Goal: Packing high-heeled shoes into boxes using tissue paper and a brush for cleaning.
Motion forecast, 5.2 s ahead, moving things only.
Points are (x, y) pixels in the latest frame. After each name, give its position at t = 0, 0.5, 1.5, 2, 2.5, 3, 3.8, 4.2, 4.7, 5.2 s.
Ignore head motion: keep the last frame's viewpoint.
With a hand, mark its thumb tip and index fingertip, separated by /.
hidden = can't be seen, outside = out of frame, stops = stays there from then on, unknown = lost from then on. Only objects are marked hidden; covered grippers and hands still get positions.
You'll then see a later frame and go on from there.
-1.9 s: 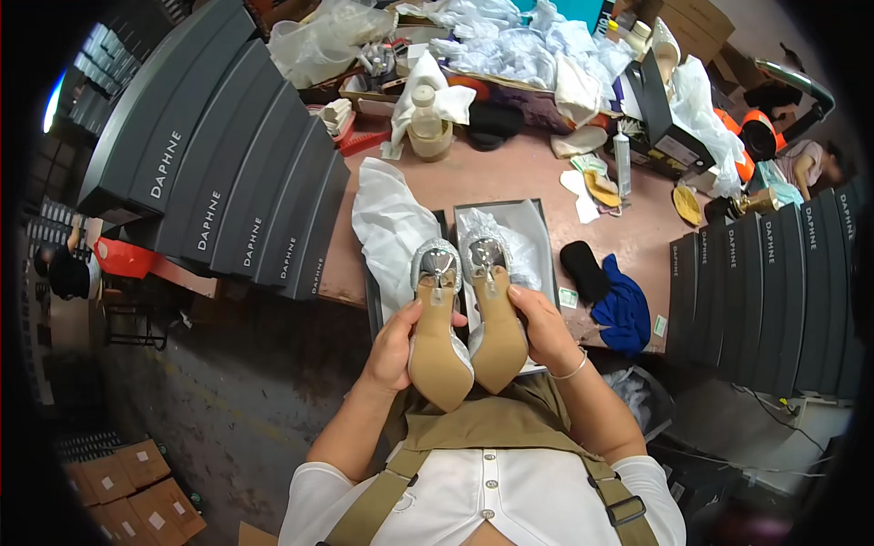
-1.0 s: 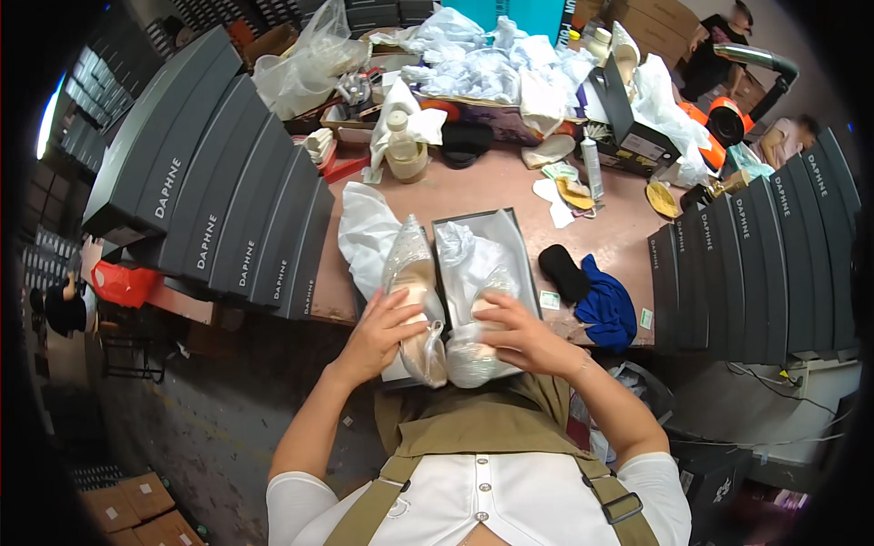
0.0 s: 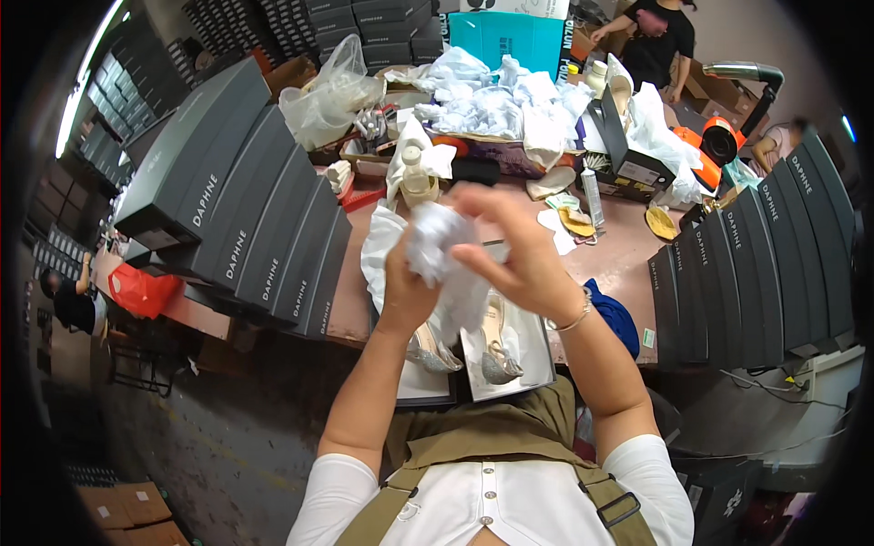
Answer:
white tissue paper sheet: (442, 253) (418, 307) (449, 314) (433, 301) (453, 332) (493, 302) (444, 350) (469, 347) (471, 344) (432, 349)
white tissue paper sheet: hidden hidden (495, 377) (620, 297) (641, 299) stops
left hand: (453, 254)/(444, 215) (346, 284)/(366, 267) (421, 314)/(439, 310) (378, 293)/(390, 282) (411, 298)/(410, 285) (382, 331)/(392, 333) (437, 327)/(449, 317) (377, 346)/(380, 339) (358, 326)/(354, 325) (355, 328)/(351, 322)
right hand: (461, 259)/(464, 195) (501, 332)/(494, 309) (516, 316)/(512, 322) (654, 285)/(659, 286) (492, 343)/(495, 323) (559, 327)/(556, 309) (492, 339)/(479, 296) (553, 325)/(556, 319) (610, 322)/(608, 317) (461, 332)/(464, 329)

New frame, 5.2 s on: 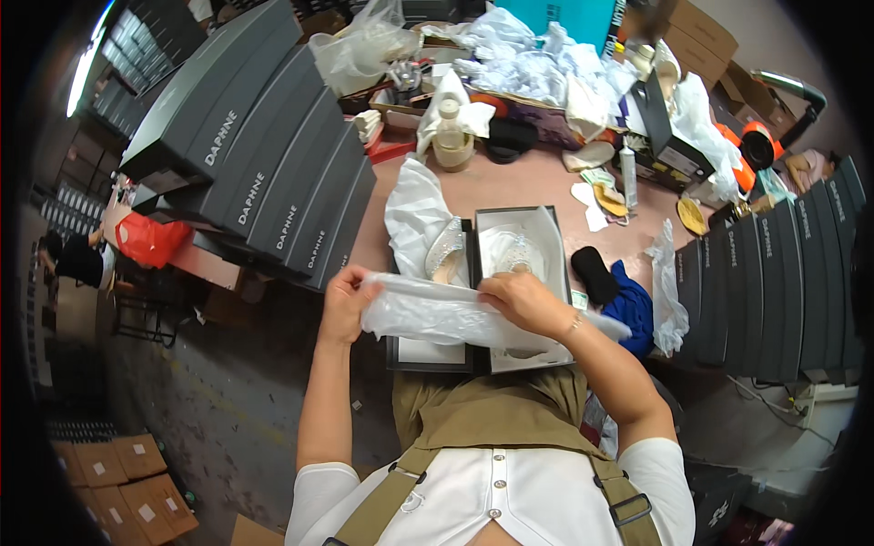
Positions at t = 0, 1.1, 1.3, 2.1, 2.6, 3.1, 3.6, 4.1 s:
silver rhinestone high-heeled shoe: (513, 265) (513, 265) (518, 273) (530, 294) (480, 390) (513, 401) (509, 396) (492, 408)
white tissue paper sheet: (457, 314) (492, 297) (502, 287) (613, 230) (520, 284) (510, 325) (526, 345) (519, 364)
left hand: (374, 284)/(371, 278) (419, 256)/(413, 242) (470, 274)/(458, 248) (525, 307)/(525, 291) (462, 346)/(502, 350) (500, 363)/(510, 331) (506, 376)/(521, 349) (506, 382)/(510, 366)
right hand: (487, 299)/(491, 295) (619, 350)/(626, 337) (542, 333)/(546, 271) (624, 265)/(621, 246) (525, 339)/(497, 309) (572, 368)/(565, 352) (576, 349)/(566, 329) (524, 336)/(508, 312)

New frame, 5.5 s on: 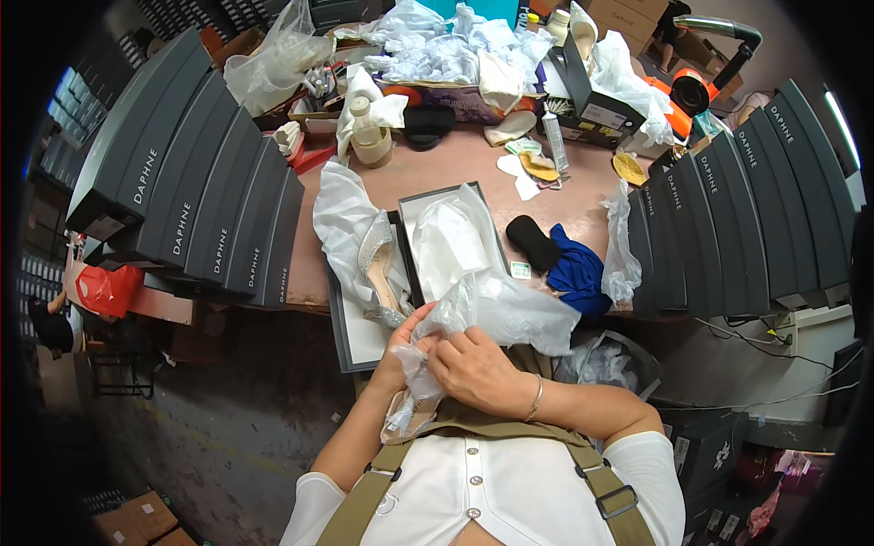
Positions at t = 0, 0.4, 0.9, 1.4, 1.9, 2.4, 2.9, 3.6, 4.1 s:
silver rhinestone high-heeled shoe: (425, 379) (424, 364) (440, 355) (427, 372) (425, 372) (423, 364) (442, 360) (440, 354) (437, 348)
white tissue paper sheet: (485, 314) (462, 312) (453, 326) (456, 338) (455, 337) (452, 324) (457, 348) (428, 313) (417, 303)
left hand: (439, 335)/(436, 303) (429, 324)/(426, 291) (426, 323)/(410, 283) (440, 347)/(437, 303) (441, 346)/(431, 300) (422, 345)/(423, 303) (424, 324)/(405, 285) (427, 324)/(408, 280) (421, 318)/(404, 279)
right hand: (453, 369)/(448, 357) (486, 291)/(486, 281) (440, 291)/(441, 276) (472, 283)/(468, 275) (472, 287)/(474, 281) (482, 300)/(489, 293) (418, 302)/(426, 297) (449, 350)/(438, 323) (440, 322)/(433, 293)

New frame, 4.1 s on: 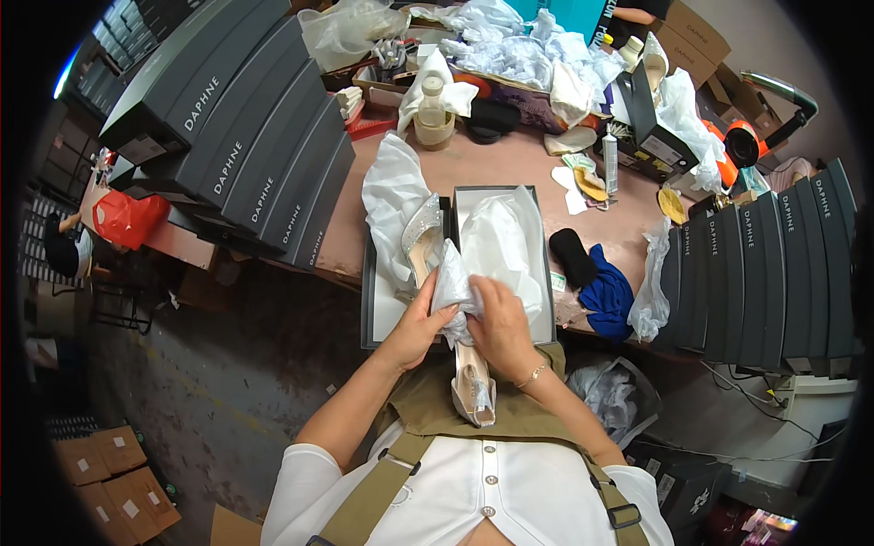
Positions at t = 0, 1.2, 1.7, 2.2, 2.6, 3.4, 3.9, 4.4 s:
silver rhinestone high-heeled shoe: (466, 341) (491, 333) (483, 338) (472, 331) (482, 340) (532, 258) (527, 248) (523, 239)
white tissue paper sheet: (455, 292) (498, 280) (507, 287) (482, 281) (498, 306) (514, 209) stops
white tissue paper sheet: (651, 284) (651, 284) (651, 284) (651, 284) (651, 284) (633, 272) (565, 276) (486, 275)
open gray shoebox: (503, 262) (503, 262) (503, 262) (503, 262) (503, 262) (527, 242) stops
left hand: (456, 308)/(445, 267) (483, 311)/(480, 270) (503, 296)/(505, 262) (479, 306)/(480, 261) (483, 325)/(493, 302) (526, 259)/(502, 226) (518, 240)/(515, 191) (456, 280)/(451, 231)
right hand: (473, 316)/(475, 286) (512, 314)/(522, 266) (509, 329)/(534, 277) (505, 316)/(515, 261) (530, 254)/(520, 256) (641, 288)/(641, 278) (606, 305)/(590, 293) (532, 296)/(528, 288)

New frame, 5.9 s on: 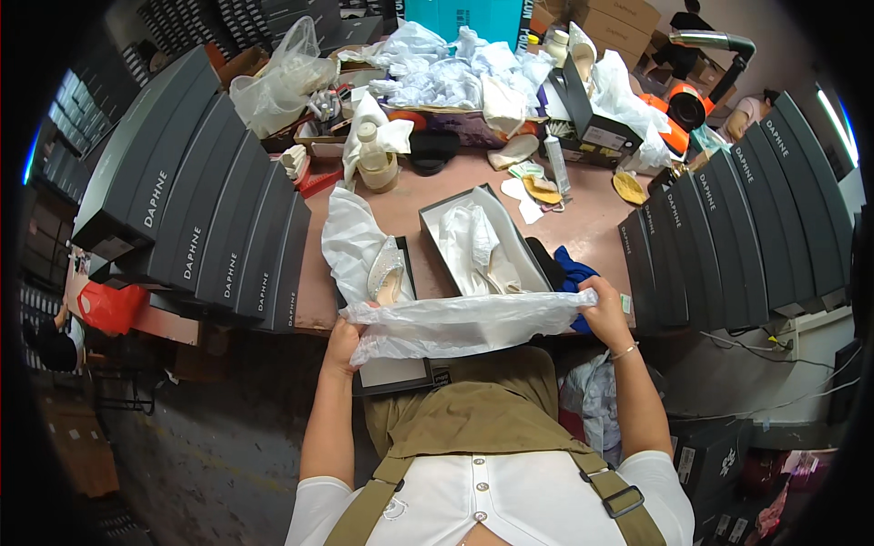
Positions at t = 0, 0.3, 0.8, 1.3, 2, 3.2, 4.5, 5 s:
white tissue paper sheet: (467, 324) (469, 334) (441, 345) (439, 336) (446, 325) (425, 331) (453, 321) (446, 314)
left hand: (368, 314)/(377, 305) (352, 318)/(371, 311) (367, 361)/(386, 344) (356, 360)/(364, 337) (349, 345)/(359, 324) (339, 318)/(327, 286) (353, 293)/(356, 285) (360, 290)/(362, 281)
right hand: (582, 300)/(583, 292) (582, 292)/(583, 291) (472, 320)/(456, 283) (532, 318)/(536, 308) (561, 305)/(572, 302) (463, 306)/(465, 299) (687, 527)/(679, 540) (497, 327)/(490, 258)

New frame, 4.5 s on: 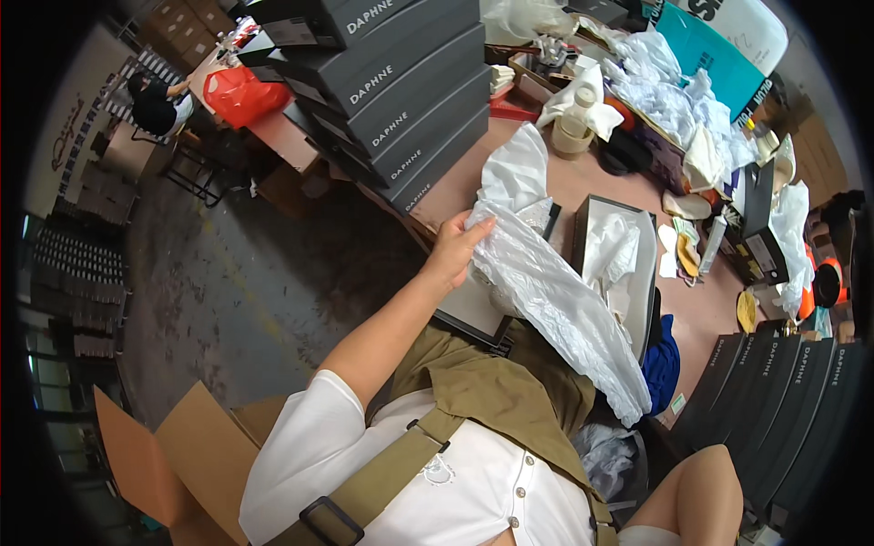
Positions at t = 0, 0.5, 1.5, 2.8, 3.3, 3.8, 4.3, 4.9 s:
silver rhinestone high-heeled shoe: hidden hidden (503, 323) (498, 342) (498, 349) (495, 337) (500, 351) (480, 367)
white tissue paper sheet: (560, 307) (559, 298) (553, 212) (549, 296) (544, 322) (560, 329) (566, 346) (533, 365)
left hand: (493, 220)/(499, 216) (501, 222)/(506, 217) (486, 293)/(512, 291) (515, 333)/(535, 298) (508, 335)/(532, 317) (515, 323)/(527, 288) (506, 331)/(533, 300) (507, 360)/(530, 327)
right hand: outside (596, 340)/(633, 279) (597, 306)/(587, 269) (597, 320)/(592, 306) (599, 312)/(586, 297) (520, 379)/(511, 363) (522, 361)/(527, 359) (578, 351)/(576, 347)

